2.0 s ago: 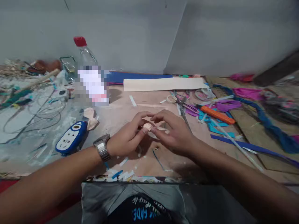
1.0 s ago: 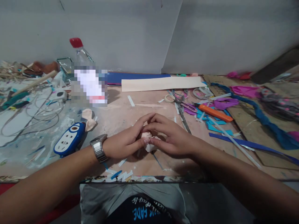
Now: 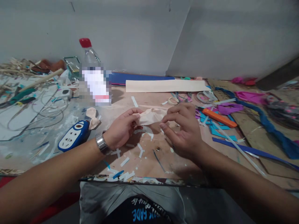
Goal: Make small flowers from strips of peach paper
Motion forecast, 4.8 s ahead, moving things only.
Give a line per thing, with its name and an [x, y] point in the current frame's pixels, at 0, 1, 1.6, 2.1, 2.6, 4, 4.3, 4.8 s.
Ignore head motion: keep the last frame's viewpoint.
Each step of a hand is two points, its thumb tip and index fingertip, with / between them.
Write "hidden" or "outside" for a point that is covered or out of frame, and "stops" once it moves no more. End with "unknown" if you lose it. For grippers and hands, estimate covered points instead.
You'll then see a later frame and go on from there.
partly rolled peach paper strip: [151, 116] [149, 111] [147, 111] [150, 118] [150, 119] [149, 118] [153, 116] [159, 118]
left hand: [142, 114]/[142, 112] [145, 117]/[142, 117] [146, 118]/[143, 118] [148, 120]/[148, 124] [148, 120]/[149, 125] [148, 118]/[151, 121] [152, 123]/[149, 123] [153, 131]/[150, 126]
right hand: [161, 122]/[163, 123] [155, 129]/[148, 124] [157, 125]/[150, 124] [155, 128]/[150, 128] [158, 128]/[155, 130] [155, 128]/[157, 129] [158, 127]/[157, 129] [162, 126]/[159, 127]

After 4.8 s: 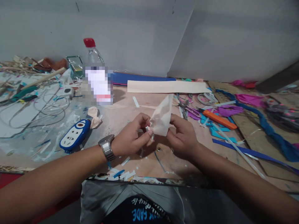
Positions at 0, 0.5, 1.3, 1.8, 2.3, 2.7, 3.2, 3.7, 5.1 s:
partly rolled peach paper strip: [161, 118] [168, 137] [171, 144] [161, 150] [155, 149] [155, 152] [157, 150] [162, 150] [175, 152]
left hand: [154, 131]/[151, 126] [151, 135]/[161, 114] [148, 134]/[161, 127] [150, 132]/[160, 130] [151, 133]/[159, 130] [153, 135]/[161, 131] [153, 135]/[161, 131] [152, 135]/[163, 132] [151, 134]/[165, 129]
right hand: [163, 127]/[160, 127] [155, 134]/[157, 119] [157, 132]/[160, 134] [159, 131]/[163, 133] [159, 131]/[162, 130] [162, 132]/[169, 137] [164, 131]/[168, 135] [165, 133]/[167, 135] [160, 131]/[169, 137]

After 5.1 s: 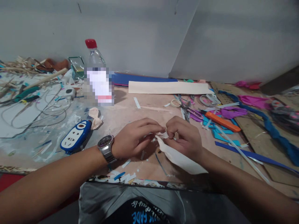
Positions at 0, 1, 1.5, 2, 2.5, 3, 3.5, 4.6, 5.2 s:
partly rolled peach paper strip: [177, 156] [174, 135] [179, 154] [175, 136] [168, 124] [165, 121] [166, 123] [160, 143] [165, 152]
left hand: [153, 136]/[166, 131] [155, 138]/[164, 129] [153, 138]/[164, 131] [155, 137]/[164, 129] [155, 134]/[157, 130] [153, 132]/[155, 128] [153, 134]/[155, 130] [150, 130]/[156, 123] [150, 130]/[160, 127]
right hand: [162, 134]/[171, 140] [158, 138]/[163, 138] [162, 131]/[167, 138] [160, 137]/[166, 137] [156, 137]/[156, 134] [159, 133]/[158, 130] [157, 134]/[157, 132] [167, 142]/[163, 149] [166, 129]/[165, 127]

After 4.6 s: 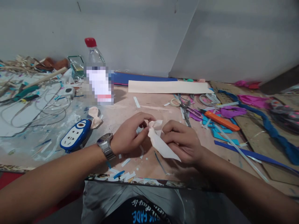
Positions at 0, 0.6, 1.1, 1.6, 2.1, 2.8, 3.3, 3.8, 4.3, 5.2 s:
partly rolled peach paper strip: [160, 141] [164, 151] [165, 153] [166, 148] [165, 146] [167, 149] [166, 146] [169, 149] stops
left hand: [149, 129]/[156, 122] [149, 129]/[160, 125] [151, 131]/[162, 128] [149, 127]/[158, 123] [149, 129]/[160, 127] [153, 129]/[158, 124] [152, 131]/[159, 127] [153, 131]/[159, 126] [153, 133]/[159, 127] [154, 135]/[159, 130]
right hand: [166, 140]/[163, 147] [165, 127]/[164, 126] [165, 129]/[166, 133] [164, 130]/[168, 132] [163, 126]/[163, 129] [164, 125]/[164, 129] [158, 128]/[160, 126] [160, 127]/[161, 129] [158, 129]/[160, 129] [157, 129]/[158, 131]

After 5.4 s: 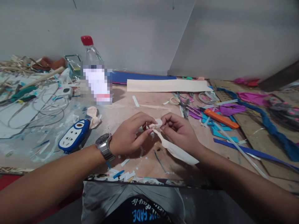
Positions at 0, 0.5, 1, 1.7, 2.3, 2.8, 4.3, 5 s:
partly rolled peach paper strip: [172, 147] [173, 142] [172, 133] [174, 137] [174, 158] [172, 155] [155, 134] [152, 136]
left hand: [153, 131]/[157, 125] [153, 131]/[160, 122] [152, 131]/[160, 122] [152, 131]/[159, 123] [151, 134]/[164, 127] [152, 132]/[162, 125] [154, 128]/[151, 132] [155, 132]/[153, 135]
right hand: [159, 127]/[162, 127] [158, 132]/[158, 132] [158, 137]/[156, 131] [160, 135]/[163, 138] [163, 132]/[168, 138] [161, 133]/[166, 138] [155, 131]/[153, 128] [154, 133]/[155, 133]

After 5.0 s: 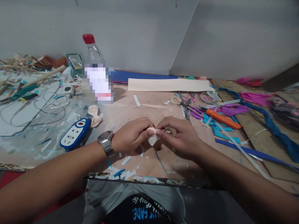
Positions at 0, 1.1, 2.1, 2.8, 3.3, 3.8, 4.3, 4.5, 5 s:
partly rolled peach paper strip: [153, 136] [154, 139] [154, 131] [157, 135] [155, 136] [155, 135] [153, 134] [153, 135] [149, 125]
left hand: [157, 132]/[154, 135] [159, 132]/[155, 138] [152, 135]/[156, 131] [153, 132]/[156, 126] [155, 142]/[154, 131] [154, 142]/[158, 130] [154, 139]/[159, 124] [152, 136]/[158, 124] [153, 125]/[149, 121]
right hand: [155, 133]/[157, 132] [156, 135]/[150, 130] [154, 135]/[148, 126] [155, 129]/[152, 130] [152, 140]/[152, 131] [155, 138]/[148, 131] [159, 137]/[147, 132] [159, 136]/[146, 130] [156, 134]/[155, 130]

